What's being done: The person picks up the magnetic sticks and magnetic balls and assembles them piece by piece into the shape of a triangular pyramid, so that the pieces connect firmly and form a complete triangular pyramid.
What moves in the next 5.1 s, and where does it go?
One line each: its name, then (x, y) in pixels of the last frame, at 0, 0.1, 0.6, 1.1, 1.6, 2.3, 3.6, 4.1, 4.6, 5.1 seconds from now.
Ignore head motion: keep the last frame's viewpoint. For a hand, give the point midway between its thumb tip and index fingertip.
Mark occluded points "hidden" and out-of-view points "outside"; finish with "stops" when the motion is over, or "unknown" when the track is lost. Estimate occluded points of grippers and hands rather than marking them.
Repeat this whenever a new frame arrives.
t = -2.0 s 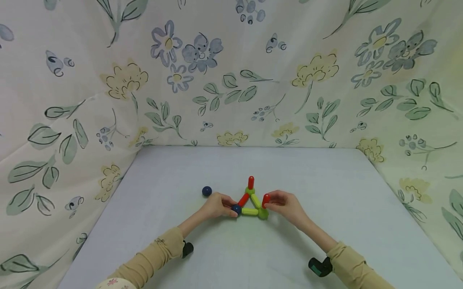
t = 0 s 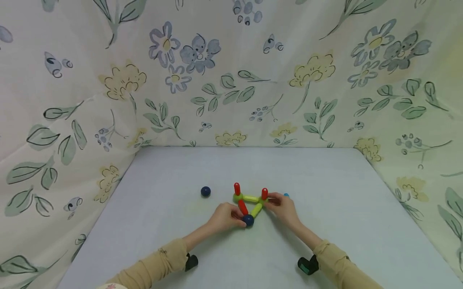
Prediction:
red magnetic stick: (264, 194) (264, 193) (264, 193) (264, 193) (252, 181) stops
red magnetic stick: (237, 189) (237, 191) (237, 191) (236, 191) (235, 198) stops
left hand: (244, 224) (246, 225) (228, 202) (238, 199) (235, 208) stops
right hand: (265, 201) (266, 200) (263, 214) (253, 219) (263, 209) (264, 207) (287, 198) stops

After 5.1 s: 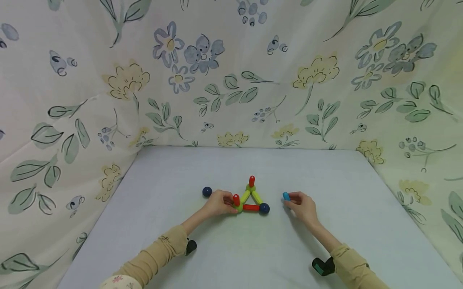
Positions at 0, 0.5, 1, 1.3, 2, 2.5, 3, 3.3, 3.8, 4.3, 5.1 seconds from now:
light blue magnetic stick: (286, 198) (284, 197) (278, 197) (274, 197) (267, 200) (267, 200) (267, 200) (266, 200) (262, 199) stops
left hand: (236, 210) (236, 210) (236, 210) (236, 210) (236, 210) (237, 209) (240, 202) (244, 201) (246, 200) (243, 188) (252, 186)
right hand: (287, 199) (283, 197) (277, 198) (273, 199) (267, 203) (267, 203) (266, 203) (265, 203) (261, 201) stops

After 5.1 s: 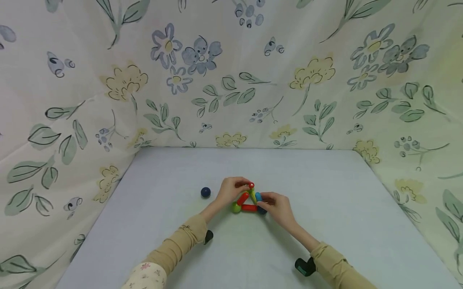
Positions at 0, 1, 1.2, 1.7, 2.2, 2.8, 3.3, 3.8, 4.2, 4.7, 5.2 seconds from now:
dark blue magnetic ball: (205, 193) (205, 193) (206, 192) (214, 189) (247, 181) (254, 186) (253, 188) stops
left hand: (250, 186) (205, 186) (205, 190) (214, 189) (247, 182) (255, 186) (254, 189) (248, 192) (244, 200) stops

